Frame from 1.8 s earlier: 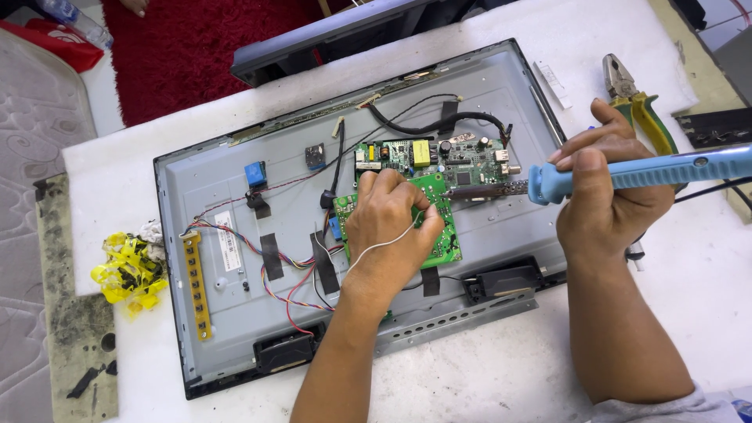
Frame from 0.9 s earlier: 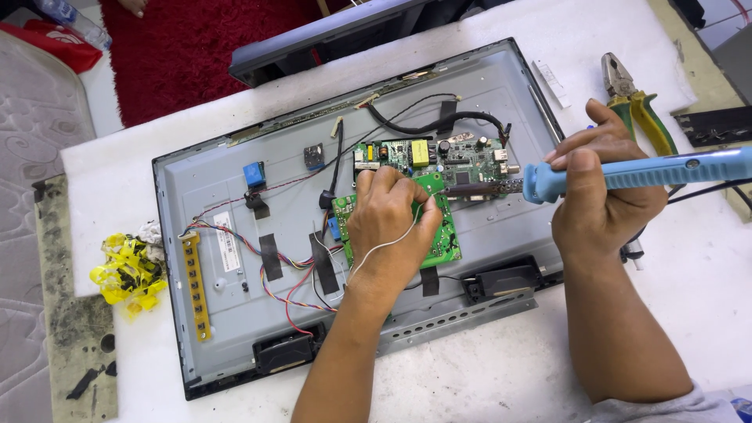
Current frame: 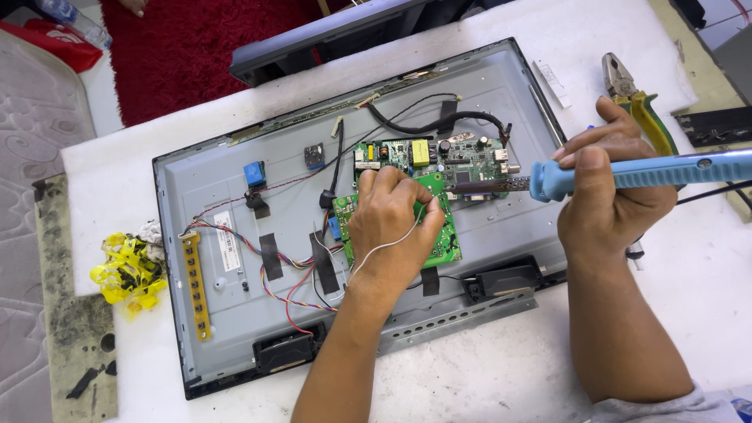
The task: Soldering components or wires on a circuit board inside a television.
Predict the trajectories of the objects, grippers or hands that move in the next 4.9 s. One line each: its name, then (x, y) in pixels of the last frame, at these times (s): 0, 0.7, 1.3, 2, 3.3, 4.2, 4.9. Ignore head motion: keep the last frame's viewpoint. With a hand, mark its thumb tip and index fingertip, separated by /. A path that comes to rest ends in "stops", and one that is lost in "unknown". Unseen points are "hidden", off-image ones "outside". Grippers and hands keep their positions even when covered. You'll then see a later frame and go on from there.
blue soldering iron: (613, 175) (609, 178) (582, 191) (582, 192) (590, 185) (592, 181) (601, 179)
silver solder wire: (385, 246) (388, 248) (353, 238) (358, 239) (357, 239) (371, 240) (370, 241)
left hand: (430, 201)/(425, 207) (431, 210)/(424, 214) (405, 198)/(398, 203) (406, 200)/(401, 208) (403, 199)/(398, 204) (416, 199)/(411, 204) (415, 195)/(409, 199)
right hand: (593, 150)/(575, 170) (585, 154)/(569, 174) (557, 170)/(547, 180) (556, 171)/(546, 181) (569, 164)/(555, 176) (569, 161)/(555, 174) (581, 156)/(566, 172)

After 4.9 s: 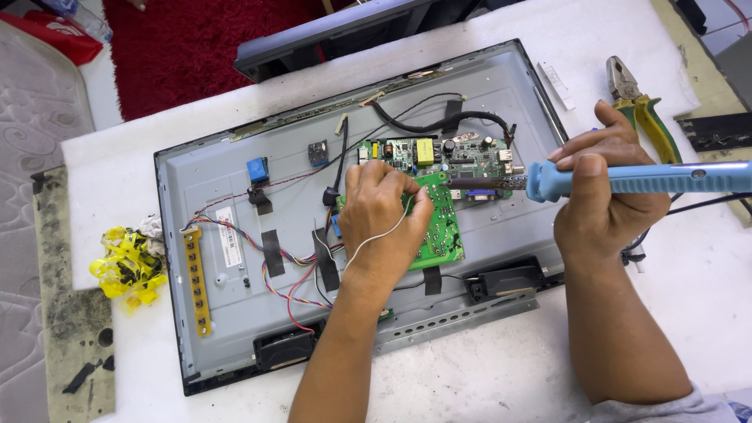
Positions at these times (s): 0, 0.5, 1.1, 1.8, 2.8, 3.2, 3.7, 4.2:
blue soldering iron: (609, 180) (608, 183) (606, 180) (563, 181) (557, 186) (556, 162) (540, 148) (511, 155)
silver solder wire: (374, 239) (372, 239) (337, 247) (338, 232) (337, 234) (305, 244) (309, 276) (326, 286)
left hand: (419, 193)/(413, 197) (418, 198)/(413, 204) (400, 199)/(391, 205) (390, 198)/(384, 200) (385, 201)/(380, 210) (369, 215)/(362, 214) (366, 244)/(360, 243) (386, 257)/(380, 257)
right hand: (589, 156)/(573, 173) (588, 160)/(572, 173) (590, 161)/(569, 171) (545, 163)/(528, 171) (532, 163)/(521, 178) (549, 136)/(519, 162) (541, 120)/(512, 151) (512, 119)/(490, 158)

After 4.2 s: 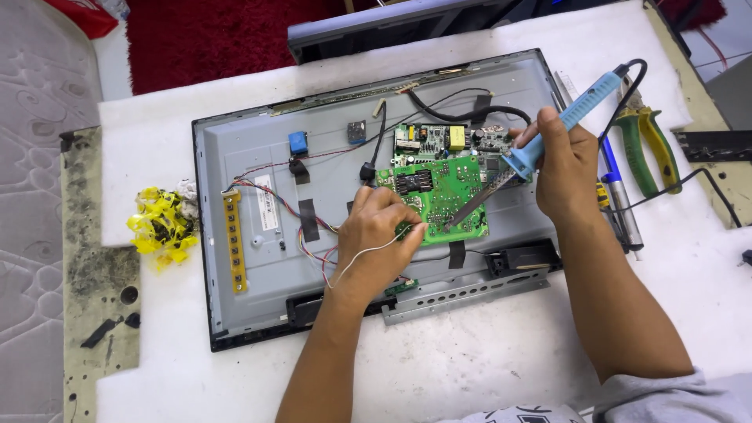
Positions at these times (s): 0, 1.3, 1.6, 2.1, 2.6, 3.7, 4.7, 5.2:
blue soldering iron: (542, 142) (583, 168) (581, 175) (586, 175) (592, 182) stops
silver solder wire: (363, 251) (376, 262) (379, 264) (379, 266) (383, 268) (376, 266) (377, 267) (371, 265)
left hand: (420, 228)/(416, 227) (428, 220)/(419, 221) (430, 219)/(422, 221) (430, 216)/(423, 221) (430, 215)/(424, 219) (424, 217)/(417, 222) stops
right hand: (547, 109)/(521, 145) (595, 150)/(560, 169) (588, 159)/(556, 174) (592, 161)/(560, 176) (607, 170)/(568, 179) (598, 175)/(563, 180) stops

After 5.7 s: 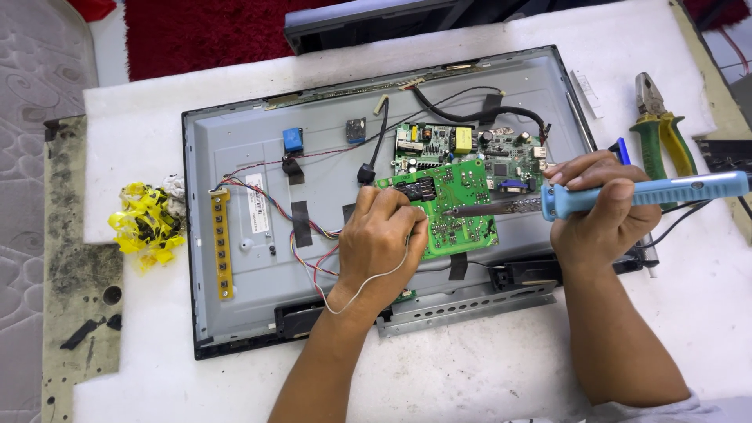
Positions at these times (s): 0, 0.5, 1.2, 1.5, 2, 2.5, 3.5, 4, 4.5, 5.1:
blue soldering iron: (606, 197) (611, 196) (604, 199) (611, 199) (617, 198) (618, 200) (585, 182) (578, 184) (573, 185) (557, 194)
silver solder wire: (369, 278) (375, 279) (378, 279) (375, 281) (377, 282) (391, 287) (347, 281) (346, 282) (338, 281) (338, 282)
left hand: (421, 217)/(416, 223) (424, 215)/(422, 222) (430, 222)/(425, 229) (425, 219)/(419, 223) (428, 217)/(424, 222) (439, 220)/(432, 226) (404, 224)/(400, 224) (399, 219)/(396, 218) (390, 220)/(386, 218) (398, 233)/(394, 236)
right hand: (620, 188)/(578, 190) (624, 187)/(583, 188) (617, 190)/(575, 192) (624, 191)/(581, 192) (631, 189)/(588, 192) (635, 191)/(589, 192) (603, 163)/(564, 177) (596, 166)/(558, 181) (588, 170)/(551, 180) (563, 187)/(534, 185)

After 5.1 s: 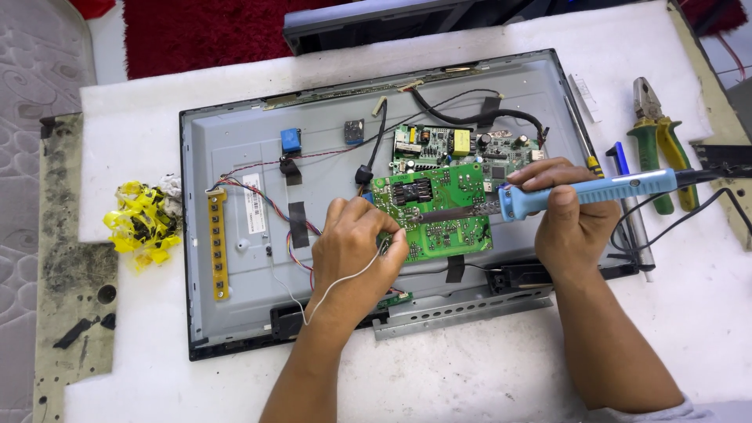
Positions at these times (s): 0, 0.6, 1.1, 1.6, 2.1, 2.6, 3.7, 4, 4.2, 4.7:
left hand: (396, 234)/(392, 237) (394, 233)/(391, 235) (393, 231)/(389, 233) (387, 226)/(383, 230) (387, 226)/(383, 230) (388, 226)/(385, 229) (392, 228)/(387, 231) (383, 220)/(380, 224) (384, 215)/(381, 218) (393, 230)/(390, 232)

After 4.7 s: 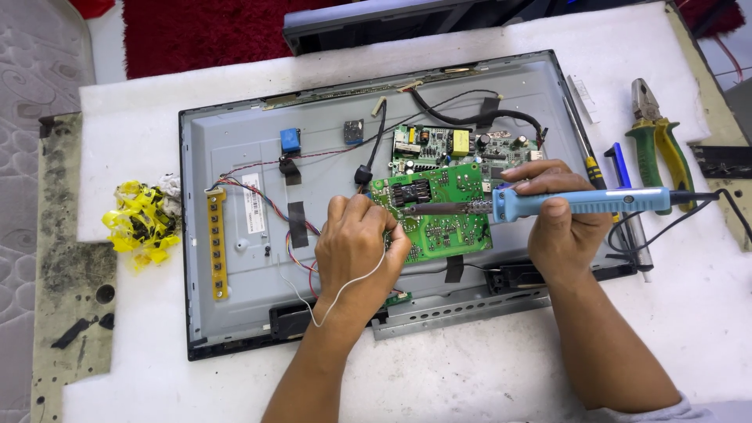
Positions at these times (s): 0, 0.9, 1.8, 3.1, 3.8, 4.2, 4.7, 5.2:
blue soldering iron: (549, 204) (549, 205) (548, 207) (551, 206) (554, 211) (542, 215) (540, 214) (542, 222)
left hand: (393, 230)/(389, 232) (389, 215)/(388, 216) (382, 220)/(382, 223) (391, 247)/(387, 249) (389, 248)/(384, 255) (385, 253)/(387, 257) (388, 255)/(388, 258) (389, 258)/(389, 260)
right hand: (555, 203)/(526, 191) (555, 203)/(528, 192) (551, 206)/(526, 194) (554, 205)/(525, 195) (558, 210)/(525, 203) (553, 209)/(513, 206) (544, 208)/(512, 210) (527, 209)/(510, 216)

